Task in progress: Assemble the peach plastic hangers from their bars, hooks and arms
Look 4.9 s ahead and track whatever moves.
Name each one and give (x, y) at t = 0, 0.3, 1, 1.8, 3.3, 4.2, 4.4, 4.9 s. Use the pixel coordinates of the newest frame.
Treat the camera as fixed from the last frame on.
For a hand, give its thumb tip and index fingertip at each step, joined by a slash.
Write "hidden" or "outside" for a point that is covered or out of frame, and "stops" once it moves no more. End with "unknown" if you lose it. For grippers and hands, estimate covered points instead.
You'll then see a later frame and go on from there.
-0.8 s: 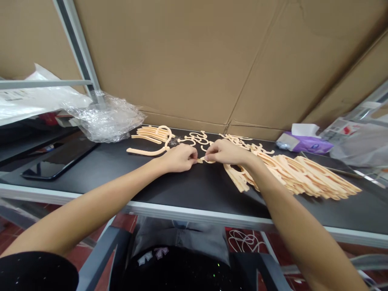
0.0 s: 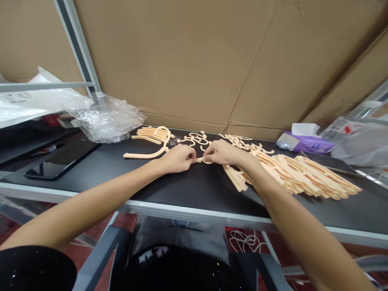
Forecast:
peach plastic hanger with hook: (166, 148) (164, 148) (163, 147) (161, 143) (160, 148) (162, 158) stops
small peach hanger arm: (206, 160) (204, 160) (201, 159) (200, 152) (209, 152) (215, 156) stops
left hand: (192, 160)/(194, 163) (192, 159)/(193, 162) (191, 159)/(191, 160) (190, 152)/(192, 151) (185, 152)/(190, 154) (189, 145)/(194, 147) stops
right hand: (207, 160)/(207, 165) (205, 159)/(203, 162) (202, 157)/(201, 163) (201, 152)/(201, 158) unknown

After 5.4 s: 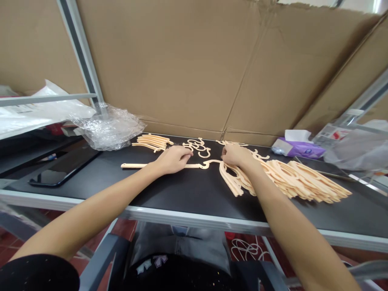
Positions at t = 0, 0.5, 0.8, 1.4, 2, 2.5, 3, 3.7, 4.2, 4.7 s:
peach plastic hanger with hook: (161, 165) (161, 164) (161, 165) (161, 165) (163, 166) (171, 159) stops
small peach hanger arm: (212, 162) (212, 162) (212, 162) (212, 162) (212, 162) (219, 158) (218, 157) (216, 154) stops
small peach hanger arm: hidden hidden (222, 133) (194, 149) (122, 154) (124, 167) (125, 168) (125, 168) (126, 169) hidden
left hand: (187, 155)/(192, 157) (187, 155)/(193, 157) (188, 153)/(193, 150) (190, 153)/(187, 155) (123, 156)/(122, 160) (125, 167)/(125, 167) (125, 168)/(127, 170) stops
right hand: (223, 157)/(222, 156) (228, 156)/(225, 153) (225, 142)/(220, 140) (196, 151)/(193, 149) (135, 165)/(138, 166) (138, 167)/(136, 168) (138, 167)/(136, 169) (139, 167)/(135, 171) stops

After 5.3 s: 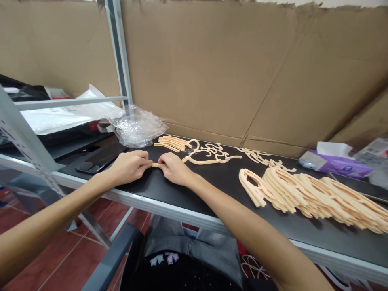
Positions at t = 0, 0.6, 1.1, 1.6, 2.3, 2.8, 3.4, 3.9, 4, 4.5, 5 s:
peach plastic hanger with hook: (189, 157) (190, 157) (191, 158) (188, 156) (186, 155) (185, 156) (184, 149) (176, 140) stops
small peach hanger arm: (233, 157) (236, 160) (241, 164) (240, 161) hidden hidden hidden (223, 151) (223, 151) (220, 150) (212, 134)
left hand: (150, 164)/(150, 168) (147, 162)/(153, 156) (152, 163)/(154, 160) (151, 162)/(153, 161) (150, 161)/(150, 161) (183, 159)/(182, 157) (184, 152)/(180, 156) (177, 143)/(176, 143) (177, 143)/(176, 143) (177, 143)/(176, 142) (178, 145)/(178, 146)
right hand: (161, 165)/(159, 168) (161, 161)/(159, 164) (163, 160)/(160, 163) (202, 154)/(200, 157) (215, 166)/(217, 167) (219, 167)/(217, 167) (214, 168)/(217, 164) (225, 154)/(226, 145) (224, 153)/(227, 149) (215, 158)/(215, 157) (208, 154)/(210, 145)

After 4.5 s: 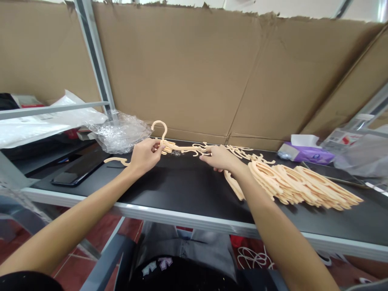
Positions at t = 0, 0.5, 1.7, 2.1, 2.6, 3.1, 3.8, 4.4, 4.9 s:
peach plastic hanger with hook: (162, 144) (164, 144) (173, 149) (183, 134) (196, 129) (194, 134) (186, 143) (187, 147) (182, 160)
small peach hanger arm: (206, 150) (197, 135) hidden hidden hidden hidden hidden hidden hidden
small peach hanger arm: (116, 160) (115, 161) (122, 160) (135, 141) (145, 132) (149, 132) hidden hidden hidden
left hand: (162, 146)/(162, 146) (163, 148)/(163, 149) (171, 154)/(170, 153) (171, 157)/(172, 155) (166, 149)/(159, 143) (169, 152)/(157, 139) (168, 160)/(173, 153) (162, 159)/(167, 151) (157, 162)/(162, 159)
right hand: (201, 158)/(201, 157) (194, 154)/(195, 146) (186, 164)/(187, 168) (193, 150)/(192, 154) (201, 143)/(206, 153) (202, 146)/(207, 154) (197, 152)/(201, 157) (199, 163)/(202, 163) (198, 175)/(201, 176)

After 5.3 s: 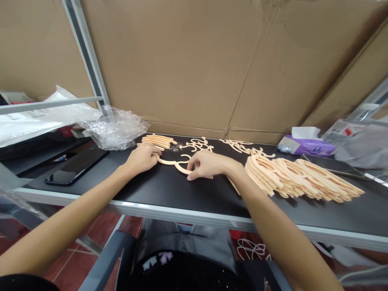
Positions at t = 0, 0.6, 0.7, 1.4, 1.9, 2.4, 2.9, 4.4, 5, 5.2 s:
peach plastic hanger with hook: (176, 163) (178, 162) (178, 162) (182, 171) (184, 168) (181, 170) (180, 168) stops
left hand: (154, 156)/(162, 157) (164, 156)/(161, 161) (165, 157)/(164, 159) (173, 167)/(170, 165) (178, 179)/(180, 161) (177, 182)/(180, 156) (176, 179)/(177, 156) (177, 177)/(180, 160) (177, 167)/(177, 159) (178, 175)/(178, 161)
right hand: (189, 179)/(189, 176) (194, 161)/(191, 162) (196, 157)/(191, 159) (197, 162)/(189, 163) (194, 164)/(185, 166) (194, 156)/(186, 157) (196, 155)/(191, 154) (193, 168)/(186, 169) stops

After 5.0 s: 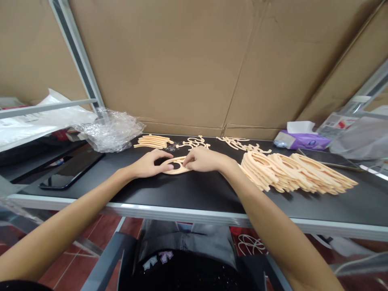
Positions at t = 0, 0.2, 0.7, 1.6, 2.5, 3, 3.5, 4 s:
peach plastic hanger with hook: (176, 167) (176, 166) (175, 166) (176, 163) (177, 157) stops
left hand: (173, 166)/(174, 158) (175, 175)/(175, 161) (172, 174)/(173, 160) (170, 169)/(177, 153) (173, 159)/(167, 163) stops
right hand: (190, 167)/(182, 169) (190, 166)/(182, 168) (190, 165)/(182, 167) (184, 167)/(182, 158) (182, 165)/(184, 157) (180, 169)/(181, 163) (180, 168)/(180, 164) (177, 154)/(179, 161)

